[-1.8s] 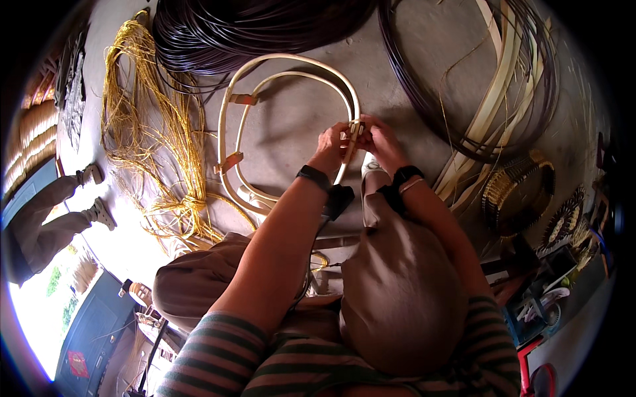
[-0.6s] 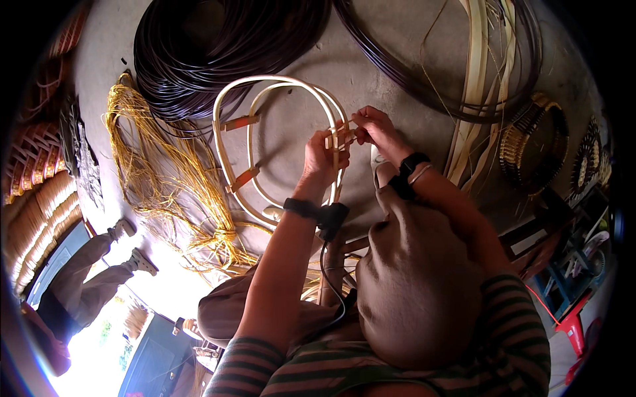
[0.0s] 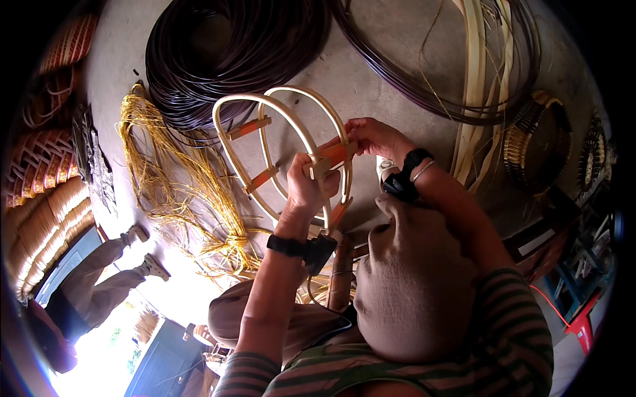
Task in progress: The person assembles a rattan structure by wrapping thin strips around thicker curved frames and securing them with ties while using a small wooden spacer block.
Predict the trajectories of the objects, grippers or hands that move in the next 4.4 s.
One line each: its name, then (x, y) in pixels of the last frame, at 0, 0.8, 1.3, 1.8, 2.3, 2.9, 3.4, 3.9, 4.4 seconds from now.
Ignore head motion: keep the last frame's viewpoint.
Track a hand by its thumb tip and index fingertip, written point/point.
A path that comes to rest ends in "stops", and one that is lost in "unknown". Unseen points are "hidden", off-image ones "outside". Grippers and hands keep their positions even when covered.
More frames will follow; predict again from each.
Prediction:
oval rattan hoop frame with wooden spacers: (286, 159) (301, 154) (302, 150) (306, 158) (304, 155) (313, 142) (308, 146) (302, 148) (303, 159)
left hand: (307, 154)/(338, 145) (267, 156)/(320, 150) (261, 154)/(315, 145) (269, 164)/(316, 165) (265, 162)/(309, 155) (336, 197)/(335, 186) (340, 200)/(336, 197) (361, 111)/(360, 108) (366, 130)/(366, 130)
right hand: (345, 135)/(344, 133) (339, 154)/(348, 160) (359, 138)/(347, 138) (344, 150)/(347, 161) (343, 144)/(341, 156) (380, 108)/(373, 123) (368, 95)/(366, 100) (367, 113)/(363, 116) (375, 139)/(369, 136)

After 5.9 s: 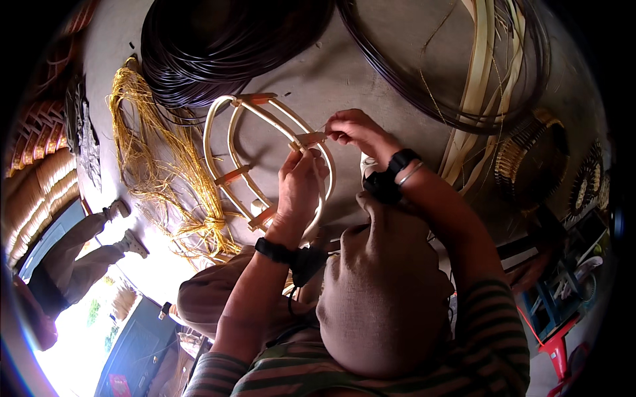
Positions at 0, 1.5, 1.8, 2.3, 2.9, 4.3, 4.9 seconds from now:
oval rattan hoop frame with wooden spacers: (269, 167) (278, 160) (277, 161) (278, 161) (274, 161) (290, 150) (291, 148)
left hand: (310, 151)/(316, 145) (348, 155)/(342, 144) (349, 158)/(343, 146) (350, 156)/(342, 143) (351, 158)/(332, 140) (271, 190)/(268, 195) (268, 189)/(269, 198)
right hand: (328, 126)/(326, 132) (352, 131)/(353, 133) (356, 126)/(360, 131) (355, 127)/(359, 134) (344, 160)/(340, 162) (351, 150)/(364, 146) (349, 138)/(355, 136)

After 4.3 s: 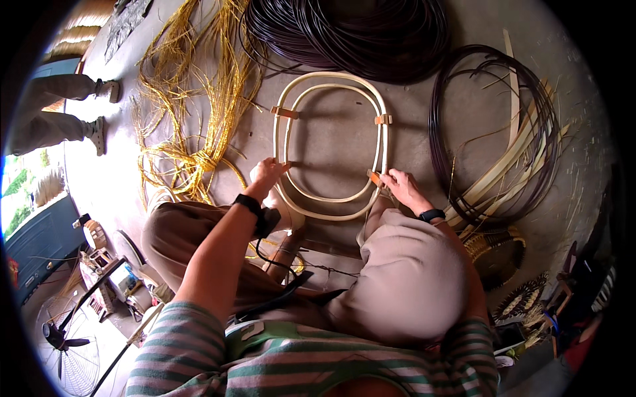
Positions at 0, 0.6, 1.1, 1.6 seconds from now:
oval rattan hoop frame with wooden spacers: (331, 145) (332, 144) (358, 136) (341, 145)
left hand: (286, 165)/(278, 167) (286, 163)/(280, 171) (281, 131)/(282, 137) (311, 149)/(300, 152)
right hand: (382, 177)/(391, 181) (382, 167)/(386, 169) (381, 142)/(392, 147) (437, 124)/(438, 129)

